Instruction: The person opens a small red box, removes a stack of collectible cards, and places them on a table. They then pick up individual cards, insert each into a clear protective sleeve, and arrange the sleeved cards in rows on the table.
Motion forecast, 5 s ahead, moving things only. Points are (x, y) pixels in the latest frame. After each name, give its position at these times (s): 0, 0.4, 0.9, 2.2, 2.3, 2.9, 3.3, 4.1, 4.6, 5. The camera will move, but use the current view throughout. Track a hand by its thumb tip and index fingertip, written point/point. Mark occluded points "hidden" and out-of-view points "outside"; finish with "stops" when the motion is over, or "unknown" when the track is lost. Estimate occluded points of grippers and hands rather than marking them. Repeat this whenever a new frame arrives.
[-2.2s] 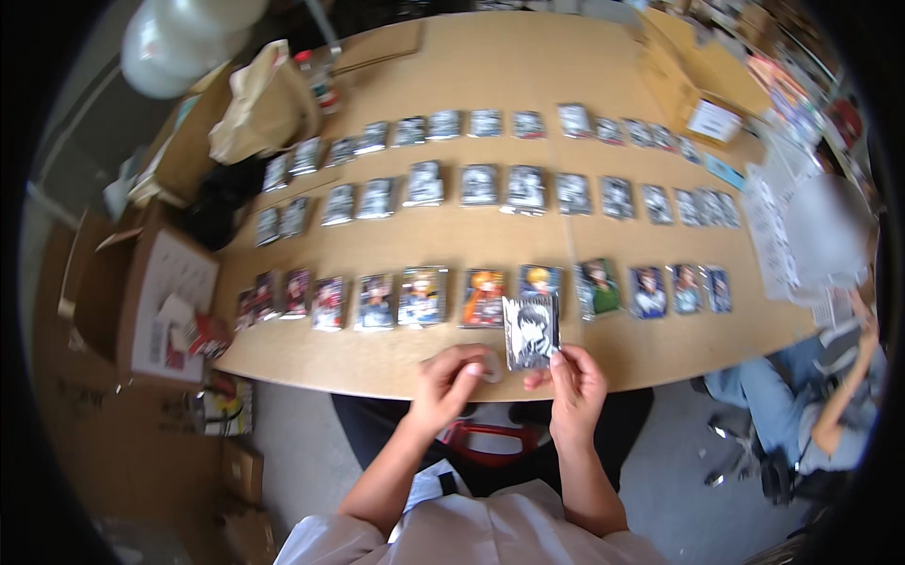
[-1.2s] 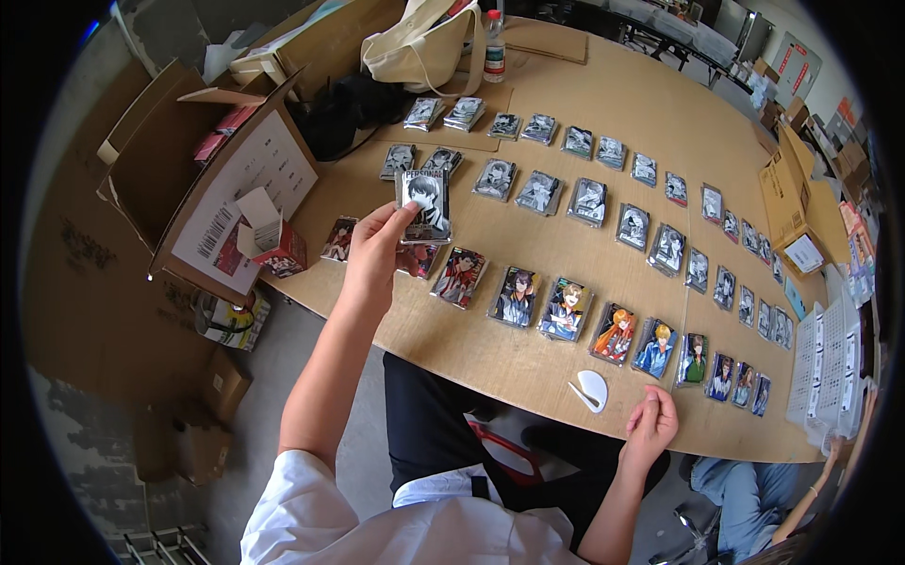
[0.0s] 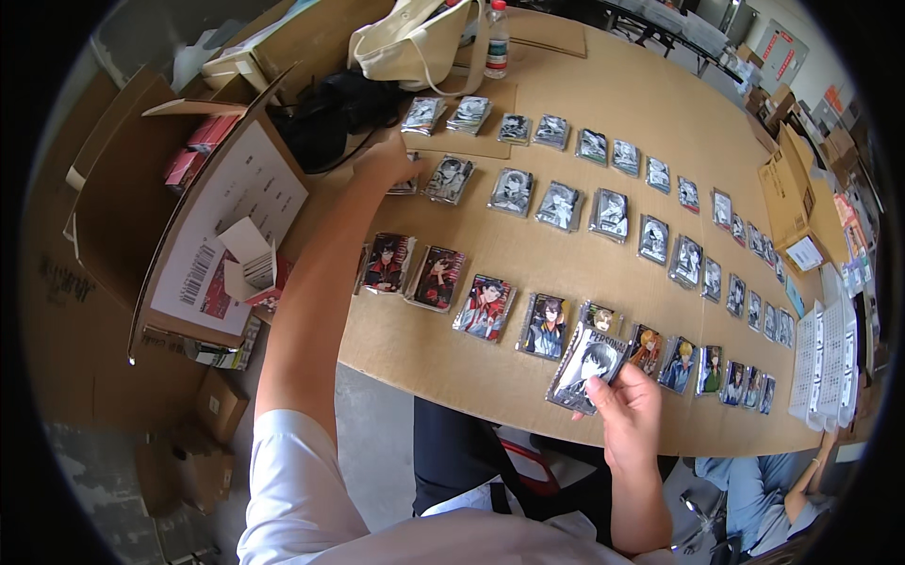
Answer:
sleeved black-and-white portrait card: (588, 371) (596, 388) (585, 379) (474, 185) stops
small stack of black-and-white cards: (404, 175) (378, 170) stops
thick stack of black-and-white cards: (448, 178) (448, 178) (453, 178) (426, 172) stops
left hand: (424, 162)/(397, 139) (394, 168)/(381, 144) (468, 186)/(466, 156) (367, 363)/(372, 346) (374, 367)/(376, 358) (369, 345)/(369, 331) (248, 261)/(256, 251) (259, 244)/(262, 234) (264, 230)/(267, 220) (239, 229)/(234, 226)
right hand: (592, 376)/(587, 361) (602, 396)/(599, 382) (589, 389)/(585, 374) (479, 149)/(479, 152) (487, 156)/(487, 161) (664, 437)/(661, 434) (655, 467)/(652, 461) (624, 519)/(625, 511) outside outside

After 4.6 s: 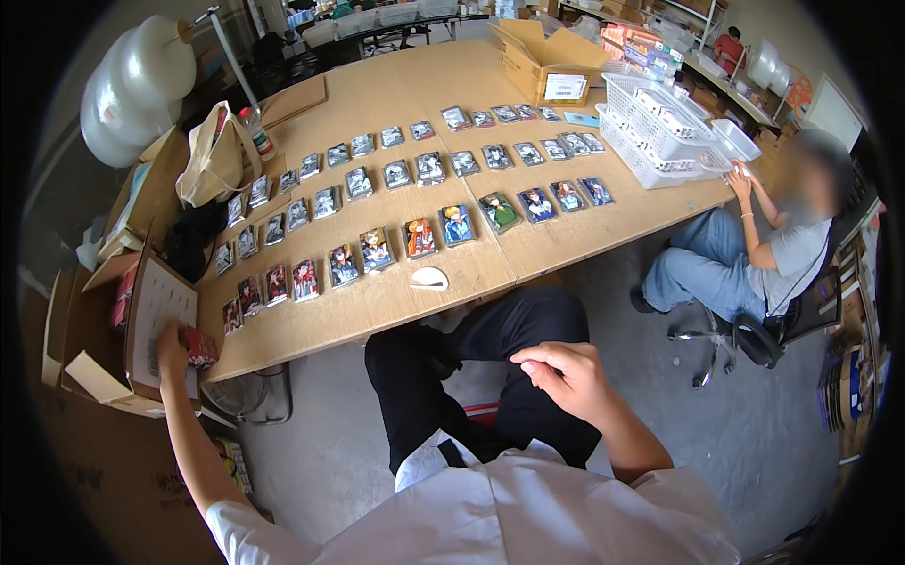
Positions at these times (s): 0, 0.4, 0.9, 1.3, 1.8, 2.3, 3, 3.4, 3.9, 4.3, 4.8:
white letter opener: (430, 278) (430, 278) (430, 278) (430, 278) (430, 278) (430, 278) (426, 291) (442, 311) (429, 322) (420, 327) (420, 328)
silver foil pack with monochrome card: hidden hidden (274, 316) (301, 314) (318, 330) (310, 303) (388, 333) (406, 333) (391, 341) (382, 347) (384, 349)
left hand: (181, 337)/(179, 330) (161, 318)/(158, 317) (244, 314)/(249, 305) (279, 304)/(283, 298) (305, 310)/(300, 299) (300, 300)/(293, 291) (388, 318)/(371, 306) (409, 318)/(393, 302) (393, 328)/(381, 310) (384, 333)/(372, 313) (391, 338)/(377, 315)
right hand: (523, 366)/(519, 358) (532, 342)/(522, 344) (440, 281)/(445, 264) (455, 306)/(458, 273) (493, 299)/(482, 283) (462, 299)/(455, 272) (425, 293)/(427, 288) (437, 306)/(450, 310) (424, 318)/(435, 321) (412, 322)/(424, 326) (412, 323)/(427, 329)

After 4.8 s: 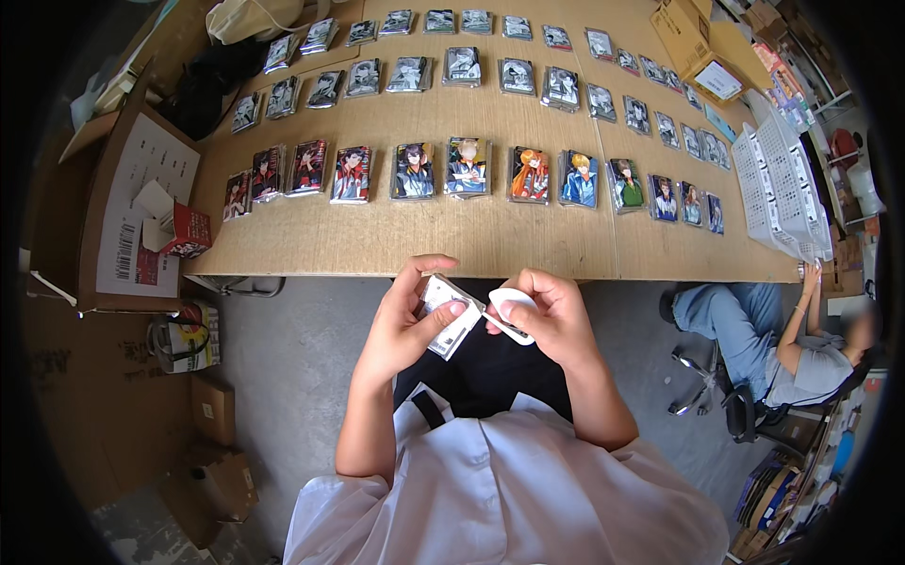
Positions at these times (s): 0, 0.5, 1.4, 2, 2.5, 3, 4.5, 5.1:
white letter opener: (511, 314) (512, 311) (472, 280) (483, 250) (493, 243) stops
silver foil pack with monochrome card: (448, 316) (469, 328) (451, 316) (423, 336) (475, 343) (472, 327) (466, 328) (455, 303)
left hand: (463, 306)/(451, 263) (486, 325)/(476, 274) (462, 325)/(450, 294) (432, 357)/(432, 330) (467, 369)/(470, 319) (448, 349)/(457, 343) (445, 336)/(448, 355) (420, 315)/(412, 338)
right hand: (502, 300)/(515, 313) (504, 300)/(522, 315) (464, 280)/(486, 289) (475, 248)/(494, 252) (481, 315)/(482, 297) (509, 308)/(503, 303) (496, 305)/(485, 311) (518, 269)/(509, 276)

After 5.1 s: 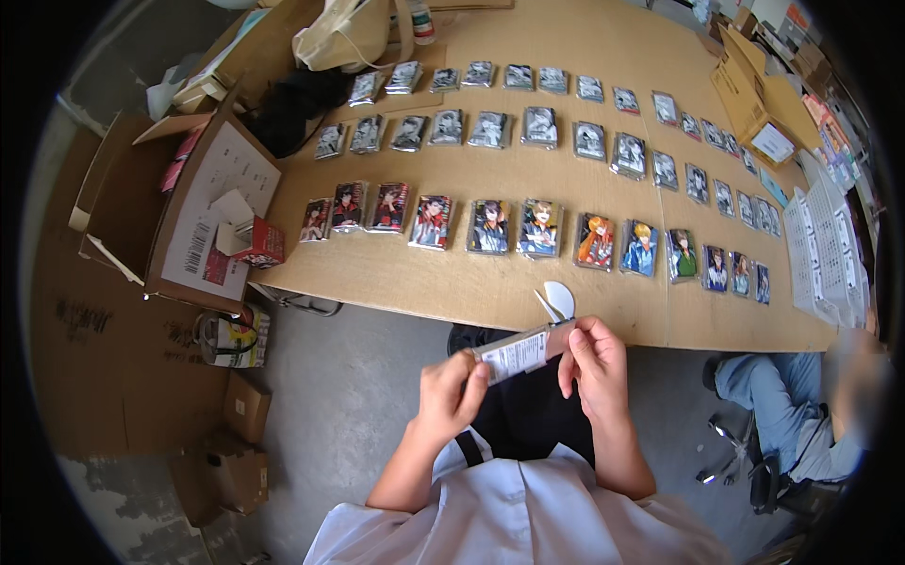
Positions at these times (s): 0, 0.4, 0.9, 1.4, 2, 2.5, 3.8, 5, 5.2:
silver foil pack with monochrome card: (515, 355) (494, 345) (494, 350) (493, 349) (530, 333) (598, 322) (603, 311) stops
left hand: (481, 361)/(470, 381) (434, 329)/(464, 293) (448, 301)/(487, 286) (447, 299)/(490, 281) (492, 282)/(530, 261) (573, 270)/(596, 247) (571, 260)/(598, 238) (582, 261)/(606, 240) (594, 264)/(614, 241)
right hand: (576, 329)/(567, 335) (544, 385)/(550, 372) (521, 410)/(540, 408) (528, 406)/(541, 409) (546, 397)/(569, 376) (603, 384)/(619, 354) (613, 375)/(629, 349) (599, 380)/(589, 379) (605, 385)/(597, 383)

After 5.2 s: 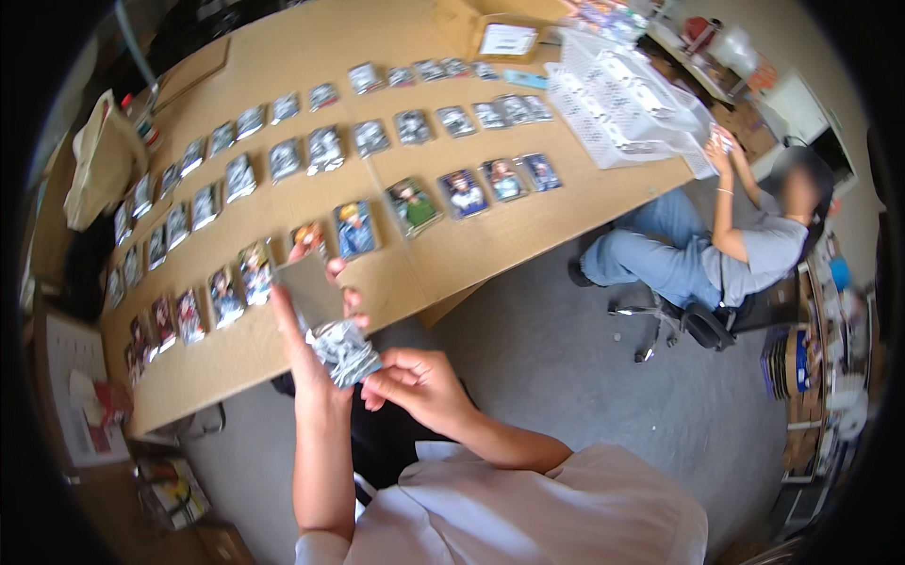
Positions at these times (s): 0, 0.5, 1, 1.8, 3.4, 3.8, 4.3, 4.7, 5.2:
silver foil pack with monochrome card: (324, 315) (335, 318) (330, 324) (339, 324) (247, 322) (238, 343) (249, 356) (261, 409) (228, 374)
left hand: (272, 284)/(304, 245) (279, 282)/(318, 242) (266, 292)/(307, 246) (277, 290)/(317, 246) (197, 309)/(219, 267) (184, 331)/(206, 283) (210, 352)/(231, 304) (228, 406)/(239, 354) (198, 380)/(213, 340)
right hand: (369, 379)/(365, 380) (378, 376)/(377, 384) (376, 385)/(371, 390) (380, 389)/(372, 390) (337, 389)/(331, 383) (306, 411)/(295, 367) (292, 394)/(271, 358) (303, 438)/(268, 400) (276, 148)/(256, 111)

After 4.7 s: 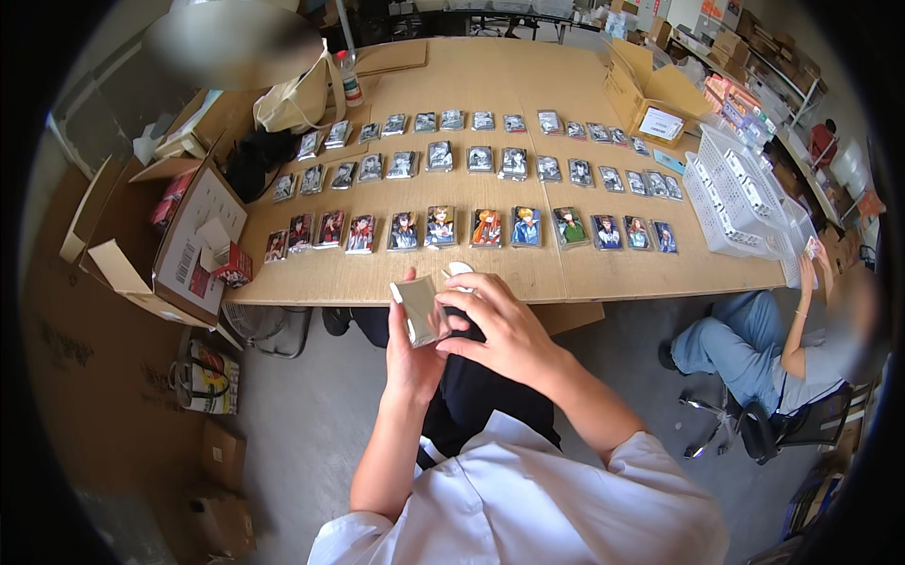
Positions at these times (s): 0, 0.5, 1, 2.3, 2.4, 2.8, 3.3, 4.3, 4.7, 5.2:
silver foil pack with monochrome card: (421, 309) (379, 290) (396, 282) (418, 274) (416, 261) hidden hidden hidden hidden hidden
stack of gray manga cards: (452, 120) (452, 120) (458, 125) (409, 257) (410, 245) (455, 119) (452, 123) (441, 120) stops
left hand: (389, 299)/(413, 271) (352, 281)/(374, 262) (380, 287)/(394, 270) (394, 253)/(425, 241) (392, 247)/(423, 233) (416, 271)/(426, 257) (432, 279)/(435, 263) (214, 266)/(217, 257) (217, 264)/(220, 257) (248, 246)/(243, 239)
right hand: (448, 340)/(447, 294) (476, 148)/(465, 114) (461, 136)/(445, 109) (428, 280)/(376, 230) (426, 264)/(379, 217) (464, 136)/(443, 105) (465, 139)/(443, 106) (494, 280)/(475, 243) (448, 311)/(437, 278) (464, 285)/(465, 263)

